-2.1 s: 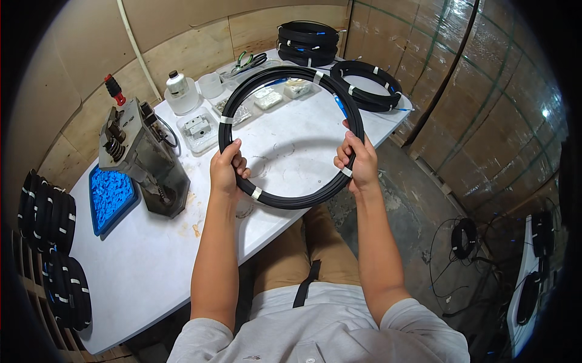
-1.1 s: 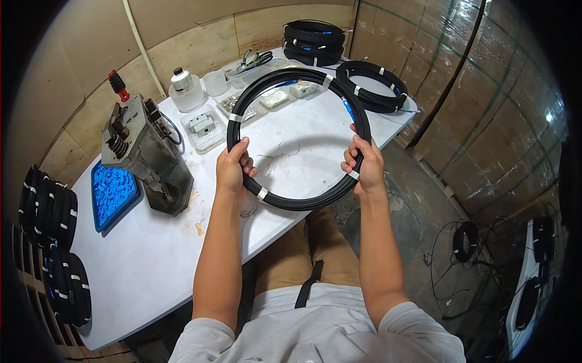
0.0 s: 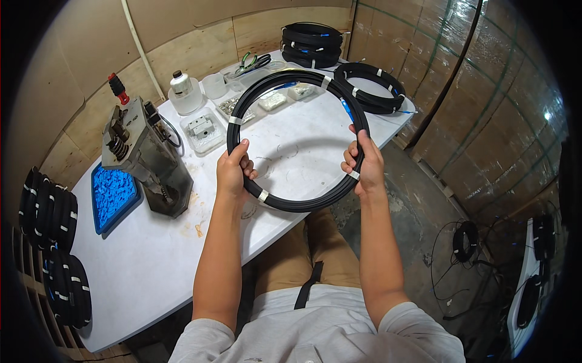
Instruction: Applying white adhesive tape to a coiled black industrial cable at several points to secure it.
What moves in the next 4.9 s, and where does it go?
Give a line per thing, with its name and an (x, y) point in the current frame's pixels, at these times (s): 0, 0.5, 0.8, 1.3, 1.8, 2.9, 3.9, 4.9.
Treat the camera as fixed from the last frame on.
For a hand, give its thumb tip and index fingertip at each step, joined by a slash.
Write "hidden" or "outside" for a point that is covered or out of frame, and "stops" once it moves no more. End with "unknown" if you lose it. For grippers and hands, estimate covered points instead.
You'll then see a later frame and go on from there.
black cable coil with white tape and blue connectors: (298, 141) (299, 139) (313, 111) (293, 103) (301, 122) (310, 103) (307, 124) (320, 106)
right hand: (364, 130)/(350, 128) (359, 136)/(350, 135) (318, 149)/(331, 148) (376, 121)/(386, 106) (358, 128)/(360, 114) (377, 109)/(382, 93) (386, 119)/(370, 103) (392, 111)/(381, 96)

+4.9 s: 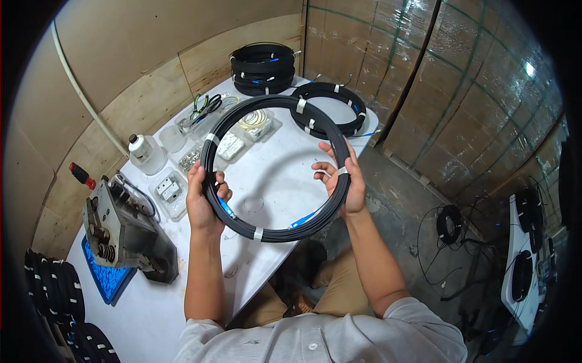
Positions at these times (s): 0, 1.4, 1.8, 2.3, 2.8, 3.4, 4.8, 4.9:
black cable coil with white tape and blue connectors: (276, 168) (266, 169) (267, 169) (278, 187) (257, 163) (260, 163) (268, 164) (269, 151)
left hand: (199, 167)/(206, 161) (212, 172)/(208, 170) (208, 171)/(207, 168) (224, 189)/(221, 176) (201, 173)/(199, 164) (187, 164)/(186, 148) (173, 174)/(206, 164) (183, 181)/(207, 168)
right hand: (350, 158)/(339, 135) (331, 171)/(337, 139) (330, 172)/(337, 136) (331, 137)/(311, 112) (343, 156)/(323, 141) (345, 156)/(336, 134) (333, 165)/(340, 137) (336, 162)/(340, 147)

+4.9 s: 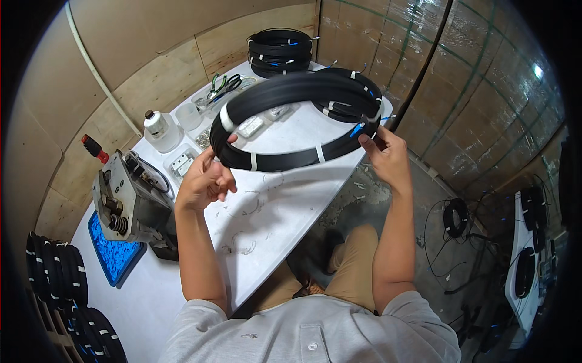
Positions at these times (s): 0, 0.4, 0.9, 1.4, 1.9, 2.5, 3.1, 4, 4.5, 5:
black cable coil with white tape and blue connectors: (296, 123) (307, 125) (291, 127) (290, 131) (291, 129) (294, 161) (284, 144) (291, 131) (290, 141) (295, 147)
left hand: (208, 149)/(231, 139) (234, 150)/(243, 144) (225, 137)/(223, 151) (220, 135)/(224, 148) (222, 138)/(227, 150) (242, 164)/(237, 148) (223, 142)/(226, 139) (223, 140)/(233, 145) (220, 133)/(232, 143) (232, 143)/(227, 121)
right hand: (359, 138)/(362, 125) (386, 126)/(372, 122) (385, 133)/(360, 114) (366, 131)/(356, 117) (355, 134)/(355, 118) (340, 124)/(327, 92) (356, 139)/(355, 112) (351, 140)/(352, 133) (366, 130)/(353, 129) (374, 131)/(366, 119)

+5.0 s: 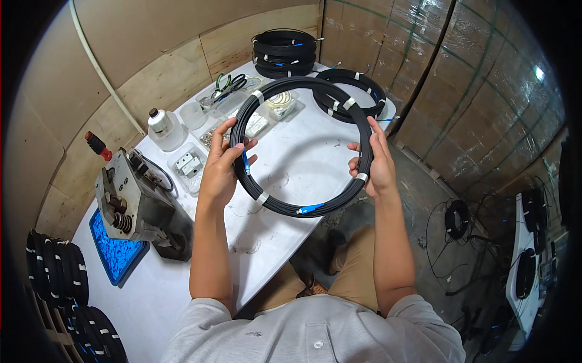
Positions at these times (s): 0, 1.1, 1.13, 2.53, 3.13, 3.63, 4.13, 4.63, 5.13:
black cable coil with white tape and blue connectors: (301, 147) (303, 137) (302, 137) (302, 140) (308, 140) (305, 128) (298, 149) (297, 122) (281, 136)
left hand: (238, 142)/(233, 121) (227, 135)/(242, 153) (227, 135)/(241, 154) (225, 133)/(243, 145) (206, 135)/(235, 136) (238, 133)/(239, 136) (215, 135)/(225, 121) (228, 147)/(228, 153) (206, 129)/(222, 134)
right hand: (378, 133)/(370, 121) (387, 138)/(364, 139) (386, 139)/(364, 139) (384, 146)/(370, 137) (373, 139)/(384, 119) (390, 139)/(381, 135) (381, 142)/(372, 117) (374, 132)/(369, 124) (336, 149)/(341, 137)

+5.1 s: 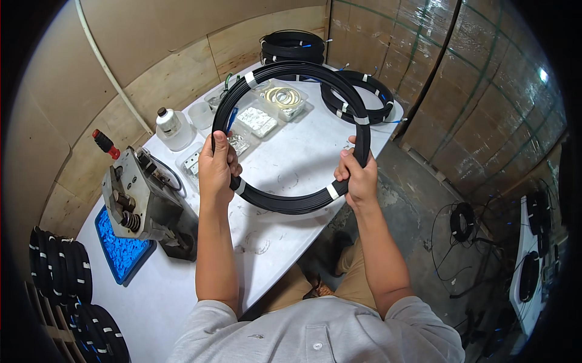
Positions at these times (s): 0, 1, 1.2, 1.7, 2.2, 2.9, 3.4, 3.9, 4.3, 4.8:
black cable coil with white tape and blue connectors: (291, 137) (290, 141) (291, 142) (296, 144) (303, 133) (300, 139) (291, 140) stops
left hand: (216, 129)/(232, 135) (230, 145)/(229, 142) (230, 144)/(228, 144) (234, 143)/(235, 146) (245, 143)/(247, 151) (242, 145)/(239, 159) (235, 146)/(233, 160) (240, 146)/(238, 158) (230, 141)/(242, 147) (216, 138)/(239, 145)
right hand: (345, 151)/(350, 139) (357, 133)/(354, 133) (349, 141)/(351, 134) (353, 139)/(349, 126) (364, 137)/(358, 121) (357, 141)/(354, 126) (347, 135)/(342, 124) (351, 135)/(346, 125) (351, 135)/(347, 127) (354, 137)/(349, 128)

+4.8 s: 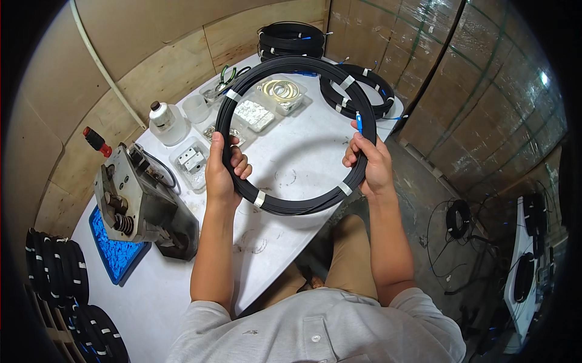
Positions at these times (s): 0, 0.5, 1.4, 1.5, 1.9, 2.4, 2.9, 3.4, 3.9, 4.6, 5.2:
black cable coil with white tape and blue connectors: (296, 135) (296, 137) (308, 156) (301, 157) (309, 109) (284, 118) (289, 125) (292, 126) (299, 148) (290, 128) (294, 131)
left hand: (212, 133)/(237, 140) (213, 134)/(240, 140) (215, 136)/(234, 130) (208, 136)/(235, 135) (236, 144)/(242, 149) (215, 136)/(221, 139) (229, 135)/(229, 141) (220, 138)/(229, 129) (196, 135)/(226, 125) (203, 132)/(229, 137) (210, 132)/(229, 137)
right hand: (357, 134)/(352, 125) (357, 133)/(352, 123) (387, 145)/(380, 109) (372, 144)/(373, 111) (393, 138)/(382, 120) (373, 118)/(356, 116) (373, 124)/(358, 113) (378, 126)/(367, 108) (382, 145)/(377, 108) (380, 123)/(362, 109) (371, 127)/(364, 111)

